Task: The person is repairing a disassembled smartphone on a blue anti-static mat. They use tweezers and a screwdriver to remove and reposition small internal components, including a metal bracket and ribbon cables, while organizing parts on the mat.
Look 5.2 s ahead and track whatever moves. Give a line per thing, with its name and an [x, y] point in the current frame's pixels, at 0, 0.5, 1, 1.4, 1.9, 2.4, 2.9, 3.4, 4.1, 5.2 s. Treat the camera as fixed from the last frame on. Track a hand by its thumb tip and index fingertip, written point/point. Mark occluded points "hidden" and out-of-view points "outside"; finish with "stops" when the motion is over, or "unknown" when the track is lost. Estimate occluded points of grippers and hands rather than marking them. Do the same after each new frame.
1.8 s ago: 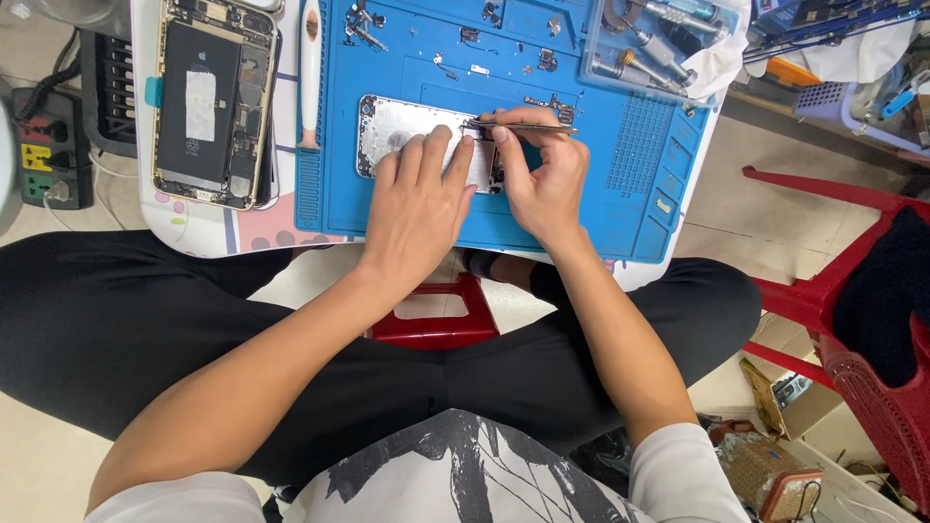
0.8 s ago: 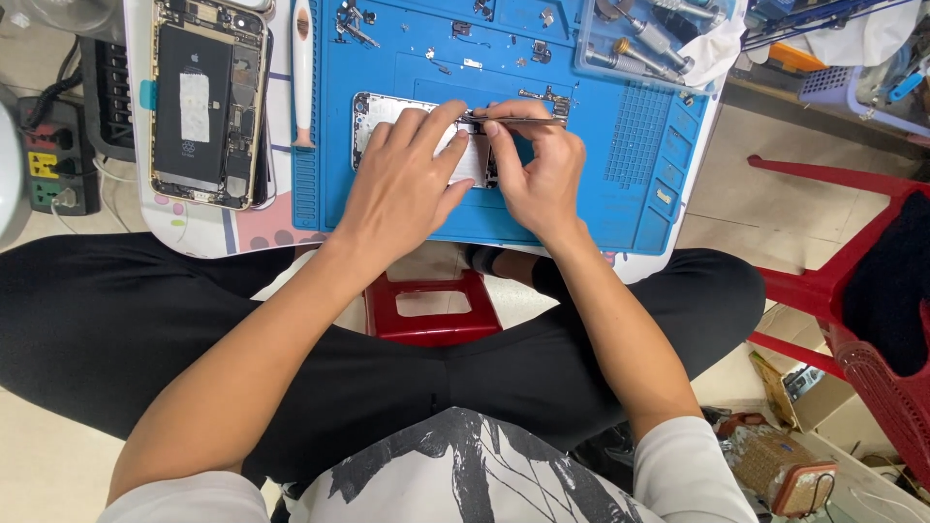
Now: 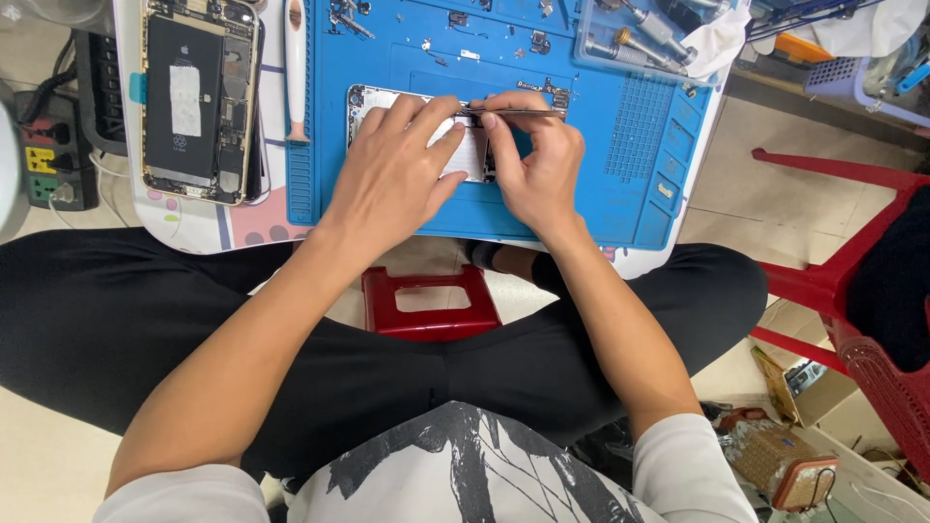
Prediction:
curved metal tweezers: [514, 112] [519, 115] [607, 153] [613, 181] [565, 227] [562, 213] stops
silver precision screwdriver: [657, 30] [657, 30] [657, 30] [657, 30] [657, 30] [657, 30] [659, 23] [588, 26] [511, 85] [505, 85]
left hand: [461, 174]/[453, 127] [463, 174]/[455, 128] [459, 170]/[459, 133] [459, 168]/[455, 133] [459, 166]/[456, 133] [434, 116]/[445, 141] [454, 113]/[453, 138] [470, 119]/[461, 130] [459, 124]/[454, 136] [465, 120]/[442, 115]
right hand: [494, 113]/[480, 114] [496, 113]/[484, 115] [578, 129]/[580, 124] [599, 147]/[585, 148] [590, 219]/[570, 207] [640, 75]/[633, 65] [656, 27]/[670, 16] [570, 30]/[566, 21] [487, 86]/[489, 85] [479, 88]/[484, 87]

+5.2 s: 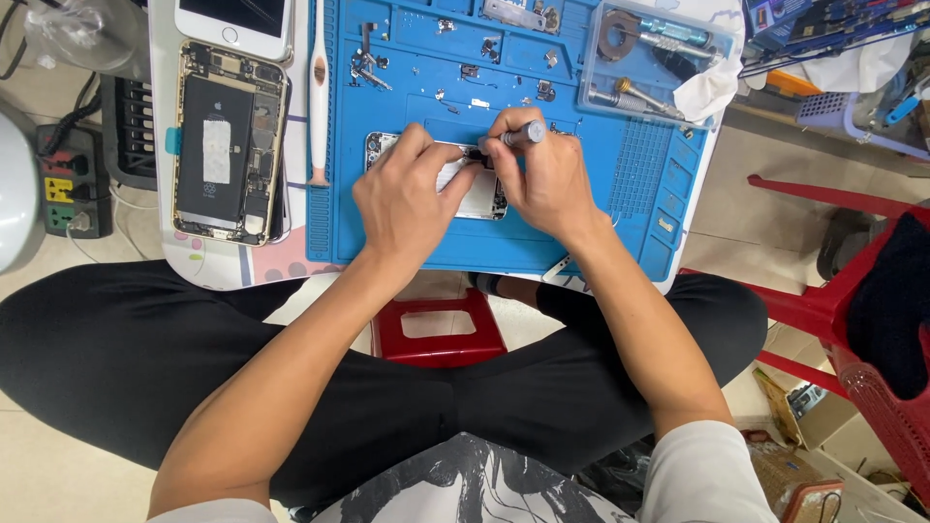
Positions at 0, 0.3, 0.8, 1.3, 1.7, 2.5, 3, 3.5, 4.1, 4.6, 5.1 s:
silver precision screwdriver: [516, 137] [509, 145] [492, 141] [478, 146] [475, 147] [471, 148] [470, 154] [471, 153] [471, 152] stops
right hand: [492, 140]/[496, 138] [481, 148]/[493, 142] [468, 138]/[485, 140] [487, 129]/[485, 122] [475, 121]/[467, 105] [467, 121]/[475, 103] [484, 117]/[465, 109] [460, 126]/[458, 110] [483, 132]/[472, 111] [485, 136]/[482, 122] [475, 132]/[478, 133]

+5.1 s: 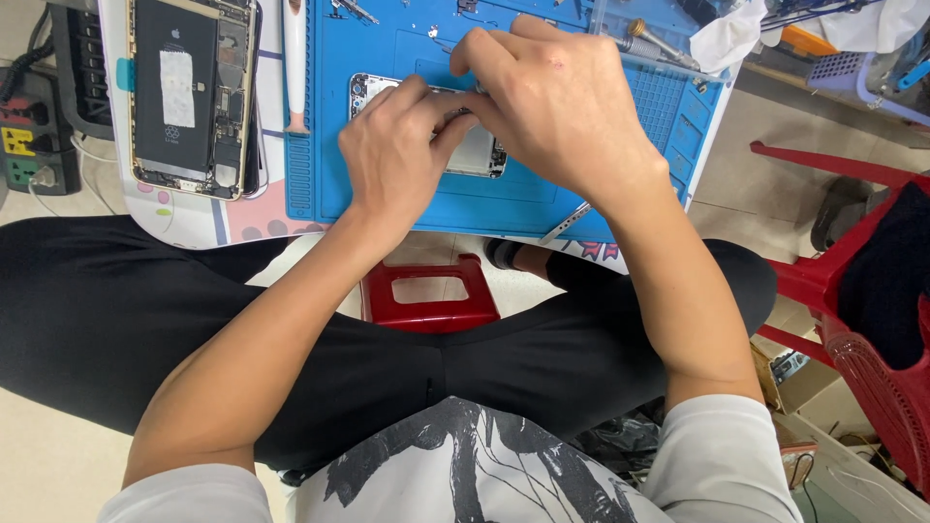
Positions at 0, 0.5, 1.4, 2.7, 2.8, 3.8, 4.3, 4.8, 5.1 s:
left hand: [476, 104]/[463, 106] [472, 98]/[453, 111] [479, 102]/[455, 109] [473, 101]/[453, 107] [471, 101]/[450, 108] [470, 99]/[445, 100] stops
right hand: [476, 71]/[480, 72] [468, 65]/[480, 72] [459, 72]/[496, 64] [483, 72]/[497, 88] [481, 91]/[489, 83] [455, 82]/[497, 73] [458, 89]/[466, 61] [481, 68]/[491, 81] [473, 74]/[465, 62]

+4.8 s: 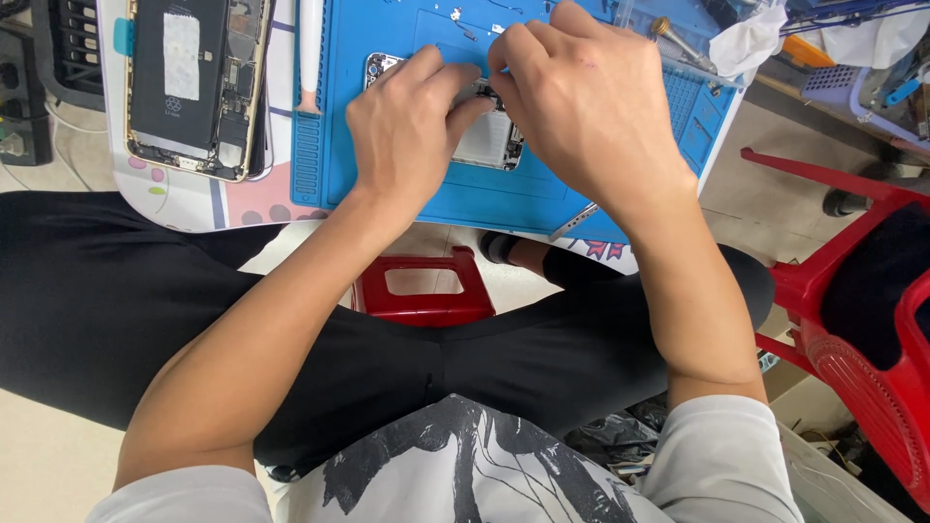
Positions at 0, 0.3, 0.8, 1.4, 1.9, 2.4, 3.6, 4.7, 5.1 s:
silver precision screwdriver: [497, 80] [490, 82] [495, 76] [503, 82] [500, 84] [521, 96] [556, 114] stops
left hand: [494, 91]/[464, 89] [497, 88]/[466, 88] [495, 90]/[473, 80] [493, 91]/[475, 75] [489, 91]/[472, 77] [491, 94]/[478, 71] [495, 101]/[482, 91] [473, 125]/[485, 108] [486, 121]/[489, 110]
right hand: [512, 58]/[522, 72] [504, 63]/[498, 50] [497, 59]/[533, 77] [525, 59]/[507, 60] [524, 45]/[501, 39] [542, 53]/[524, 43] [520, 111]/[523, 94] [518, 107]/[529, 113] [518, 103]/[531, 111]

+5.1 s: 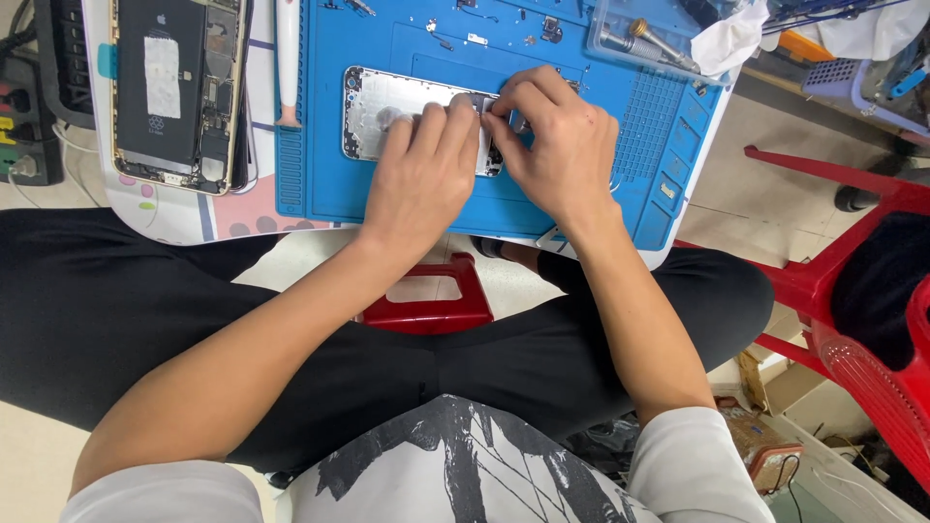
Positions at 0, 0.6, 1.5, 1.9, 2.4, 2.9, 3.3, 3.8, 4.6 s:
curved metal tweezers: [551, 234] [551, 234] [551, 234] [551, 234] [551, 234] [551, 234] [575, 223] [669, 195] [643, 135]
silver precision screwdriver: [519, 119] [522, 115] [648, 79] [723, 34] [690, 14] [666, 5] [673, 7] stops
left hand: [460, 125]/[462, 114] [462, 146]/[470, 117] [453, 153]/[472, 116] [446, 158]/[472, 120] [454, 159]/[467, 130] [465, 163]/[473, 128] [465, 164]/[471, 124] [460, 171]/[469, 127] [469, 163]/[472, 126]
right hand: [491, 106]/[504, 114] [494, 109]/[503, 117] [640, 61]/[623, 11] [774, 34]/[738, 27] [710, 26]/[709, 7] [695, 40]/[693, 23] [600, 239]/[592, 213] [632, 182]/[661, 183] [622, 102]/[630, 75]

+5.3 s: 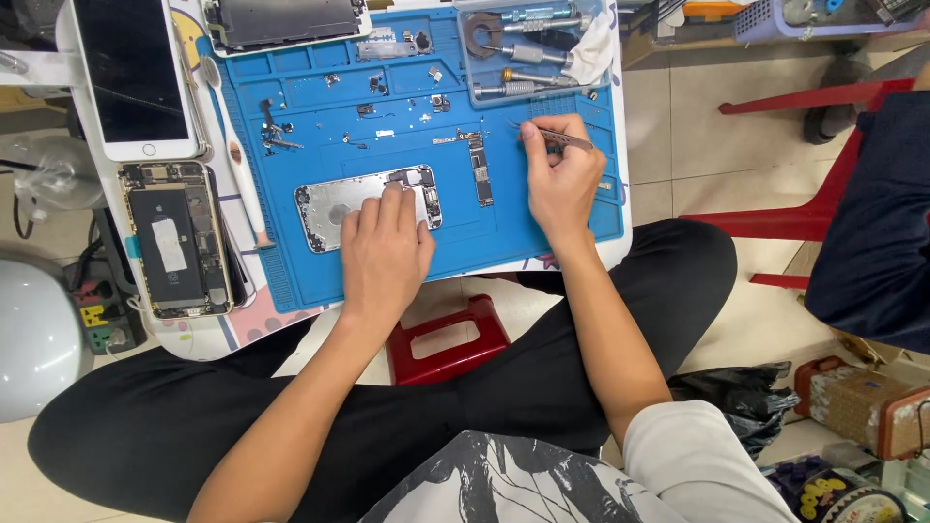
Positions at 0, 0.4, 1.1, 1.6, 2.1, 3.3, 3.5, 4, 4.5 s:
curved metal tweezers: [558, 138] [545, 132] [547, 143] [492, 190] [495, 183] [567, 183] [575, 192] [590, 180] [555, 250]
left hand: [420, 223]/[409, 196] [424, 223]/[410, 198] [419, 210]/[409, 194] [426, 219]/[430, 213] [419, 213]/[425, 213] [472, 233]/[468, 227] [500, 247]/[501, 243] [406, 206]/[409, 196] [403, 212]/[403, 210]
right hand: [530, 125]/[533, 129] [524, 117]/[526, 126] [513, 133]/[511, 140] [453, 201]/[453, 205] [460, 194]/[460, 197] [559, 175]/[550, 171] [578, 187]/[561, 179] [596, 165]/[575, 153] [562, 266]/[527, 282]

